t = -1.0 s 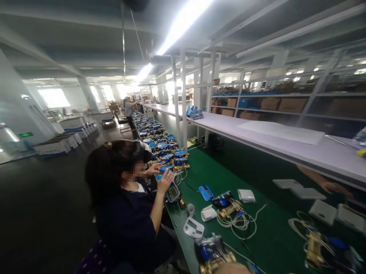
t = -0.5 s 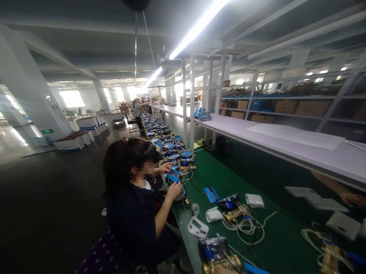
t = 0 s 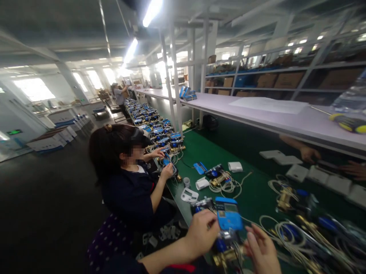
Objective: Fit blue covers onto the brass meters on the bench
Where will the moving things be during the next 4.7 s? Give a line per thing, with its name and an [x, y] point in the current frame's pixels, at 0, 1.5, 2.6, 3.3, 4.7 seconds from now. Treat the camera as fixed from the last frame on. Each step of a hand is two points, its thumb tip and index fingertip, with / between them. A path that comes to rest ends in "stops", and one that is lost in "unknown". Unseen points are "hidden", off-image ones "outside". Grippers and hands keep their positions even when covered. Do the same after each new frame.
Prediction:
blue meter cover: [229, 215] [284, 247] [298, 227] [302, 211] [321, 271]
white label sheet: [202, 183] [202, 174] [235, 182] [272, 229] hidden
left hand: [223, 226]/[222, 237] [198, 177]/[198, 178] [215, 177]/[214, 180] [274, 239]/[266, 229] [280, 238]/[284, 220]
right hand: [241, 236]/[244, 225] [278, 265]/[283, 273] [276, 244]/[285, 244] [271, 232]/[284, 234] outside

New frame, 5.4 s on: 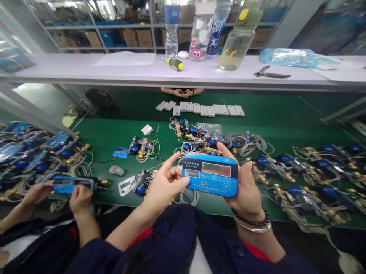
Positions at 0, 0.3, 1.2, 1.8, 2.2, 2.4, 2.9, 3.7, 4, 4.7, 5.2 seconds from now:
blue meter cover: [210, 175] [208, 175] [206, 178] [192, 172] [194, 154] [178, 153] [154, 161] [157, 183] [155, 188] stops
brass meter with cable: [144, 182] [144, 182] [144, 182] [144, 182] [146, 183] [148, 183] [151, 186] stops
left hand: [190, 178]/[178, 154] [188, 180]/[177, 155] [187, 181]/[184, 168] [165, 190]/[162, 175] [146, 189]/[139, 184] [151, 195]/[145, 188] [152, 197]/[137, 193] [149, 199]/[144, 192] [146, 200]/[144, 192] [145, 200]/[144, 192] [143, 195]/[144, 191]
right hand: [247, 159]/[218, 144] [243, 161]/[214, 146] [240, 166]/[212, 149] [201, 172]/[202, 176] [201, 165]/[202, 165] [178, 171]/[179, 164] [159, 180]/[159, 167] [159, 174]/[161, 172] [156, 179]/[159, 176] stops

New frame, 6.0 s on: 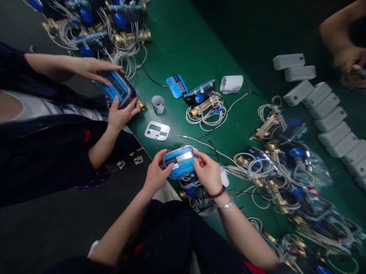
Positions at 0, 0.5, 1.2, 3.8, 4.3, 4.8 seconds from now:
blue meter cover: [180, 162] [184, 160] [179, 161] [196, 13] [147, 28] [151, 12]
brass meter with cable: [181, 164] [183, 161] [176, 157] [188, 52] [142, 56] [142, 36]
left hand: [173, 164]/[168, 151] [179, 172]/[171, 148] [170, 151]/[166, 148] [182, 14]/outside [159, 25]/[159, 43] [181, 58]/[178, 54]
right hand: [195, 159]/[191, 153] [187, 165]/[193, 142] [187, 148]/[184, 147] unknown

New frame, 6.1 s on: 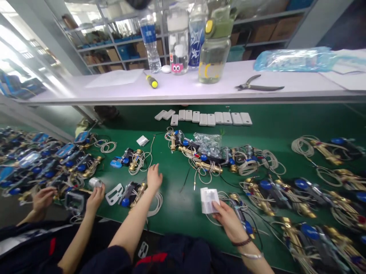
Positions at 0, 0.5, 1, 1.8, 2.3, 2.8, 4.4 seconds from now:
white label sheet: [210, 200] [208, 203] [207, 205] [237, 229] [232, 231] hidden [199, 215]
brass meter with cable: [177, 139] [176, 139] [177, 169] [173, 206] [165, 207] stops
brass meter with cable: [190, 149] [190, 149] [190, 149] [190, 149] [189, 148] [186, 144] [170, 205]
left hand: [159, 173]/[157, 164] [175, 140]/[174, 135] [181, 165]/[182, 170] [174, 203]/[177, 201] [182, 148]/[184, 139] [182, 147]/[179, 142] [199, 227]/[203, 217]

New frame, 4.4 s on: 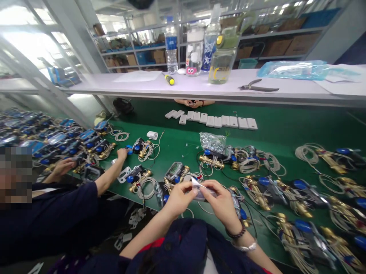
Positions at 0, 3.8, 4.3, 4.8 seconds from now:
rubber-banded bundle of blue covers: hidden [69, 86] [78, 86] [107, 89]
left hand: [198, 192]/[202, 187] [70, 89]/[55, 86] [81, 88]/[70, 85] [102, 89]/[102, 83]

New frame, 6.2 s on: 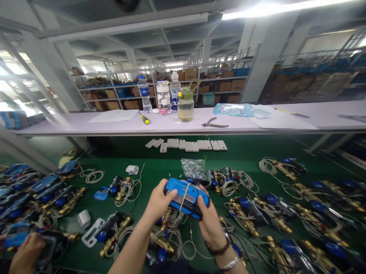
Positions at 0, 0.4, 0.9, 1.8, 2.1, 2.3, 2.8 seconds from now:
rubber-banded bundle of blue covers: [187, 198] [185, 178] [161, 124] stops
small stack of blue covers: hidden [126, 194] [143, 219] [171, 202] [166, 190] [164, 185] [149, 186]
blue meter cover: hidden hidden hidden hidden [140, 208] [138, 212] [161, 199]
left hand: [176, 190]/[172, 191] [121, 193]/[117, 194] [135, 212]/[136, 206] [163, 192]/[162, 191] [134, 206]/[136, 211] [132, 219]/[130, 218] [154, 217]/[153, 222]
right hand: [200, 195]/[200, 187] [190, 174]/[195, 168] [163, 119]/[172, 109] [176, 200]/[183, 189] unknown

